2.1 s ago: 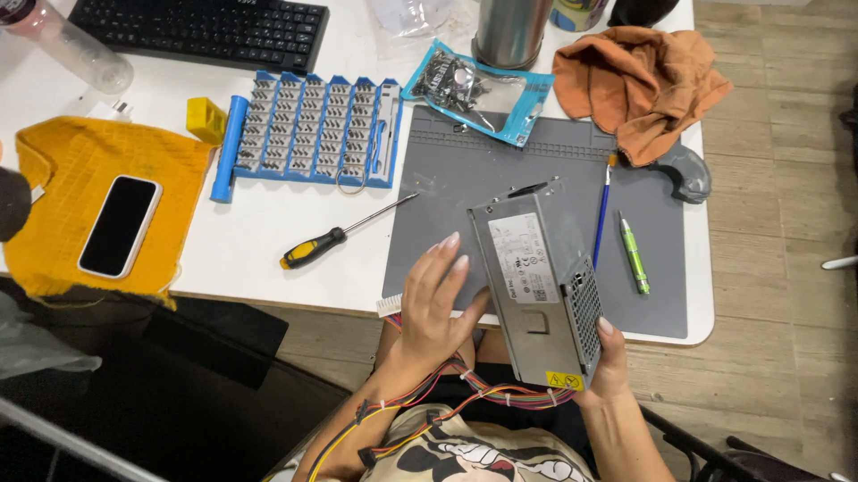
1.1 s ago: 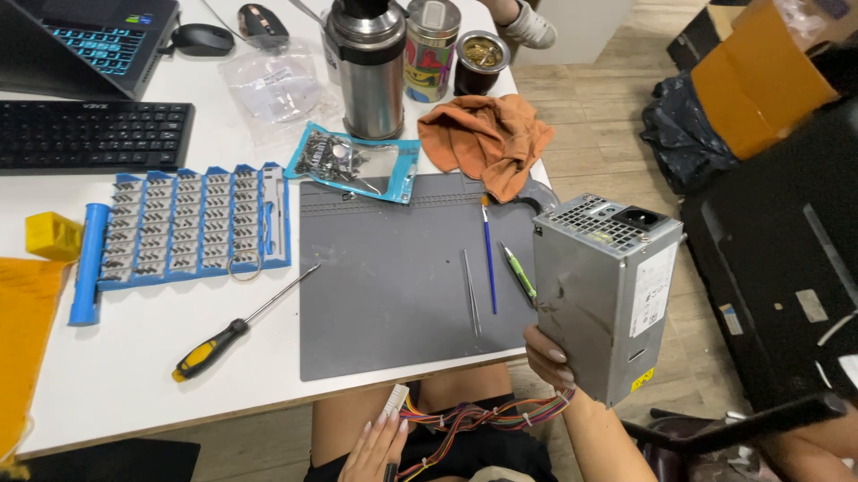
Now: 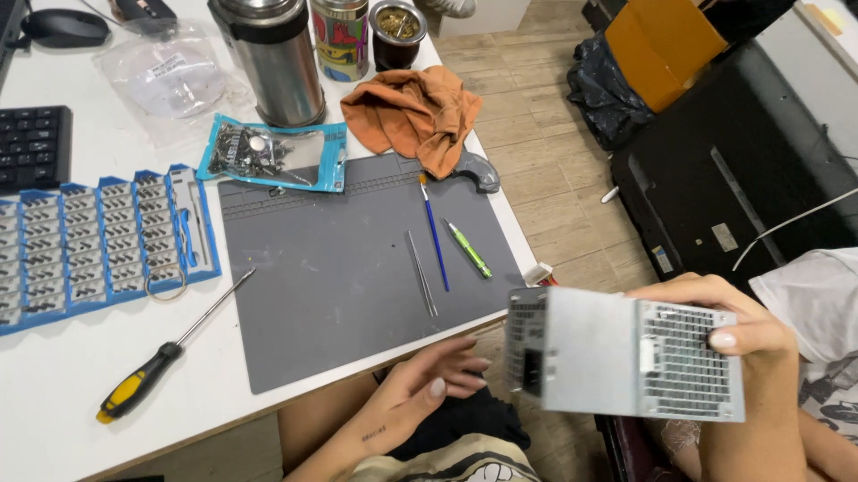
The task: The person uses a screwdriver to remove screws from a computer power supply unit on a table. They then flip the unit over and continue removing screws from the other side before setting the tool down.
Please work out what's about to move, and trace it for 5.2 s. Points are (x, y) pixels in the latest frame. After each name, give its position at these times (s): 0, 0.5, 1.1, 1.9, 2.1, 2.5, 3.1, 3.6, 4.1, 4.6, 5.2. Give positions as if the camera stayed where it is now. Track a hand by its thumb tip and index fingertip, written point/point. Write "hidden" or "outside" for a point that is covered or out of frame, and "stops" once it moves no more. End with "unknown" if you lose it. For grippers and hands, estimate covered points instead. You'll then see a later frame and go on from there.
silver power supply unit with cables: (625, 355) (421, 326) (332, 295) (332, 304) (331, 288) (327, 266) (325, 261) (325, 247) (327, 251) (332, 265) (347, 300)
left hand: (442, 381)/(473, 341) (369, 355)/(344, 300) (307, 336)/(254, 283) (393, 327)/(354, 258) (394, 308)/(352, 245) (385, 257)/(326, 250) (381, 248)/(334, 236) (364, 221)/(334, 219) (303, 302)/(251, 214) (324, 322)/(266, 245) (328, 353)/(274, 287)
right hand: (717, 339)/(632, 311) (473, 329)/(436, 272) (386, 318)/(358, 247) (460, 306)/(473, 283) (467, 286)/(483, 272) (486, 235)/(490, 229) (490, 229)/(495, 220) (495, 220)/(497, 203) (499, 253)/(495, 204) (415, 305)/(404, 225) (390, 328)/(365, 254)

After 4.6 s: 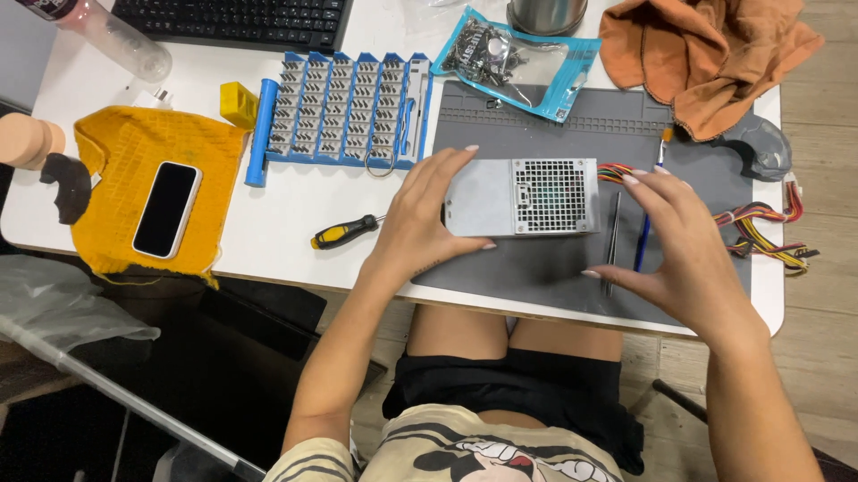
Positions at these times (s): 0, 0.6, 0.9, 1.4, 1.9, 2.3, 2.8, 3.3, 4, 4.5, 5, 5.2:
silver power supply unit with cables: (520, 197) (520, 237) (527, 238) (526, 238) (526, 238) (526, 238) (526, 238) (526, 238) (522, 244) (527, 244) (520, 241) (518, 241)
smartphone in white case: (168, 209) (168, 209) (168, 209) (168, 195) (169, 191) (168, 195) (162, 209) stops
left hand: (492, 249)/(473, 153) (485, 279)/(463, 198) (442, 267)/(411, 212) (190, 208)/(142, 185) (191, 197)/(143, 174) (191, 200)/(118, 182) (221, 237)/(204, 228) (454, 266)/(445, 249) (560, 298)/(551, 206) (508, 285)/(479, 199) (497, 284)/(451, 193) (498, 286)/(447, 191)
right hand: (593, 274)/(627, 181) (553, 284)/(560, 198) (565, 283)/(577, 207) (538, 369)/(535, 371) (533, 370)/(535, 371) (536, 367)/(538, 360) (547, 357)/(547, 349) (571, 349)/(559, 345) (605, 292)/(616, 268) (610, 301)/(621, 276) (624, 280)/(638, 274) (631, 273)/(646, 270)

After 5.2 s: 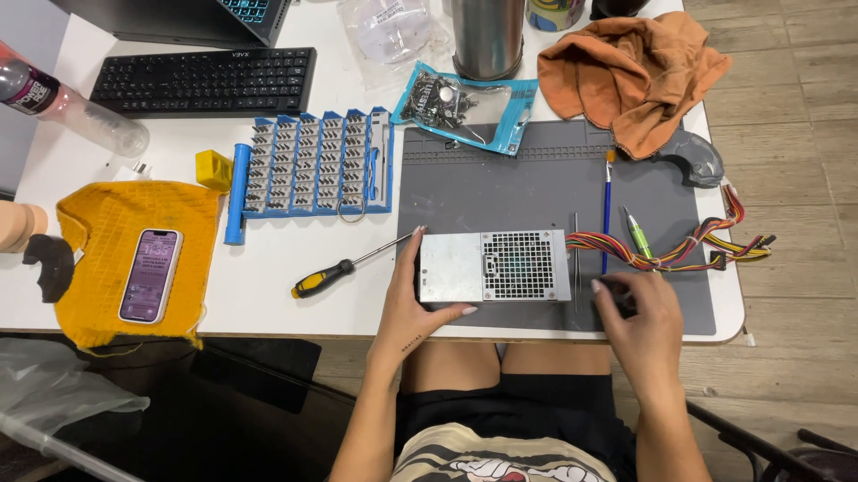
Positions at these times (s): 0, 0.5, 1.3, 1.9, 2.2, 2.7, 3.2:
silver power supply unit with cables: (492, 266) (493, 267) (501, 245) (489, 200) stops
left hand: (476, 313)/(417, 229) (472, 309)/(423, 230) (446, 249)/(494, 166) (473, 146)/(530, 149) (460, 152)/(518, 135) (475, 345)/(477, 334) (497, 358)/(498, 373)
right hand: (599, 286)/(612, 280) (656, 271)/(665, 256) (599, 397)/(600, 388) (478, 383)/(496, 375) (468, 374)/(490, 368) (489, 377)/(487, 365) (582, 292)/(585, 280)

